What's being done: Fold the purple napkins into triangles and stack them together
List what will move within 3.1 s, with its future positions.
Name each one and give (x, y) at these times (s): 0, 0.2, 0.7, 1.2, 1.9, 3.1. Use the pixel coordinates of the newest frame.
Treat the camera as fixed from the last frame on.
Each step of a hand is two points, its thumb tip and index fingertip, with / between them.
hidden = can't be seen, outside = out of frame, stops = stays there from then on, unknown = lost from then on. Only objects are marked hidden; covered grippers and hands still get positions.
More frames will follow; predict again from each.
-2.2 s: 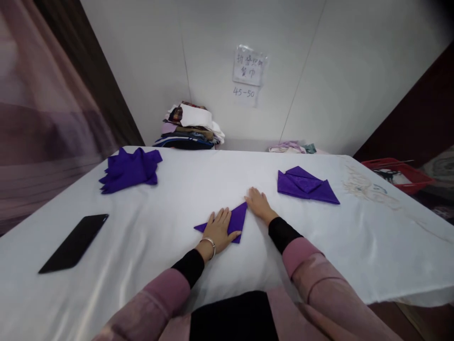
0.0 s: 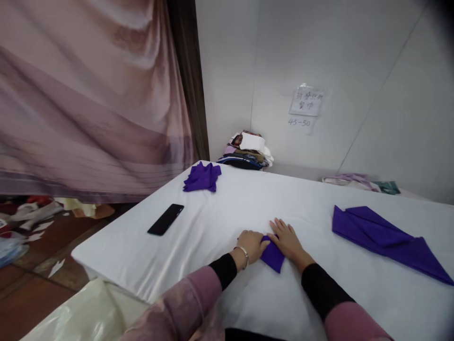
purple napkin folded into a triangle: (270, 253) (270, 254) (276, 253) (275, 263) (280, 268) (364, 261)
left hand: (269, 243)/(264, 242) (270, 240)/(267, 238) (267, 242)/(266, 241) (269, 250)/(265, 253) (291, 251)/(286, 253) (342, 241)/(337, 241)
right hand: (268, 235)/(270, 222) (272, 233)/(270, 221) (297, 231)/(300, 223) (287, 245)/(286, 235) (291, 246)/(291, 231) (372, 264)/(368, 253)

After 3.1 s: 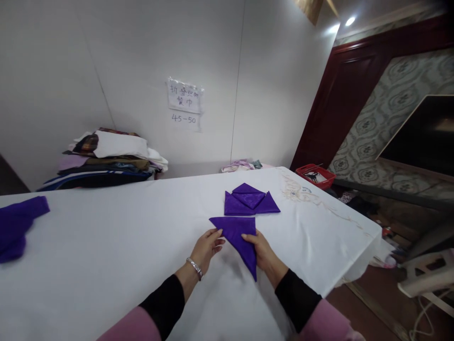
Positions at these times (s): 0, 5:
purple napkin folded into a triangle: (240, 237) (262, 186)
left hand: (223, 231)/(222, 232) (228, 248)/(228, 253)
right hand: (243, 237)/(242, 228) (276, 199)/(275, 199)

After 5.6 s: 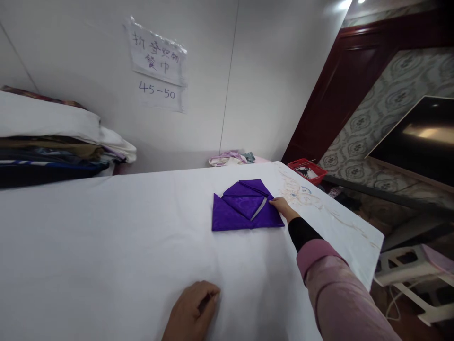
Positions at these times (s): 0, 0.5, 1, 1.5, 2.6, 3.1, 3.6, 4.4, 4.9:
left hand: (217, 295)/(219, 299) (218, 295)/(219, 299) (218, 296)/(218, 300) (217, 297)/(219, 300) (13, 340)/(33, 318) unknown
right hand: (269, 201)/(269, 204) (269, 199)/(269, 203) (275, 201)/(274, 204) (275, 201)/(272, 198) outside unknown

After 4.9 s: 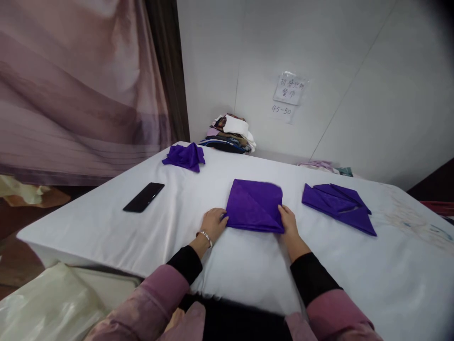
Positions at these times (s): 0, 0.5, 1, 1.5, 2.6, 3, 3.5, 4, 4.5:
purple cloth napkin: (255, 206) (255, 210) (247, 208) (241, 210) (245, 203) (243, 220) (243, 225) (243, 222) (246, 225)
left hand: (226, 217)/(228, 213) (229, 214)/(230, 209) (203, 196)/(201, 194) (183, 194)/(184, 192) (195, 195)/(192, 197) (194, 223)/(196, 220) (204, 227)/(209, 224) (205, 223)/(210, 215) (202, 235)/(205, 205)
right hand: (275, 205)/(273, 205) (275, 212)/(280, 202) (275, 209)/(277, 204) (268, 217)/(270, 204) (289, 209)/(292, 205) (294, 221)/(295, 216) (275, 208)/(272, 199) (287, 210)/(285, 209) (299, 218)/(295, 216)

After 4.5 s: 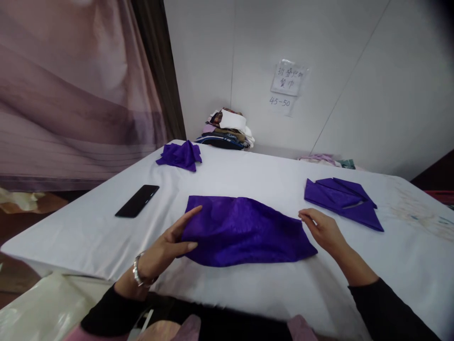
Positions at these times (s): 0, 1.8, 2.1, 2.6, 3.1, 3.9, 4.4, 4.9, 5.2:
purple cloth napkin: (245, 232) (263, 164) (245, 240) (236, 242) (239, 215) (238, 213) (237, 212) (231, 211) (230, 216)
left hand: (197, 244)/(200, 209) (130, 148)/(137, 136) (159, 233)/(166, 229) (175, 230)/(178, 235) (198, 192)/(194, 197) (197, 189)/(195, 192) (193, 187)/(190, 188) (207, 213)/(206, 203) (203, 225)/(196, 210)
right hand: (302, 217)/(298, 215) (422, 191)/(415, 174) (347, 256)/(334, 250) (320, 242)/(314, 237) (286, 200)/(288, 202) (282, 197)/(283, 195) (283, 196)/(284, 192) (253, 223)/(249, 212) (246, 236)/(244, 221)

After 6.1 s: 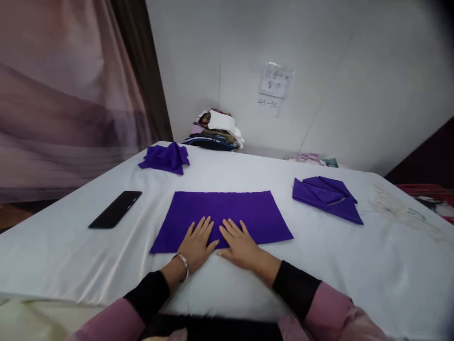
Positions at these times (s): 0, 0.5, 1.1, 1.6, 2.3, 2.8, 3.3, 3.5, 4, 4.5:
left hand: (218, 240)/(216, 223) (217, 240)/(215, 222) (196, 238)/(192, 221) (208, 208)/(203, 196) (209, 203)/(201, 193) (210, 205)/(201, 195) (178, 214)/(168, 204) (195, 235)/(190, 218) (193, 234)/(189, 217) (209, 233)/(207, 215)
right hand: (219, 252)/(220, 226) (278, 240)/(280, 221) (256, 248)/(256, 227) (227, 216)/(231, 200) (240, 208)/(244, 194) (263, 208)/(265, 199) (263, 208)/(265, 199) (248, 211)/(254, 199) (251, 231)/(255, 215) (238, 238)/(241, 216)

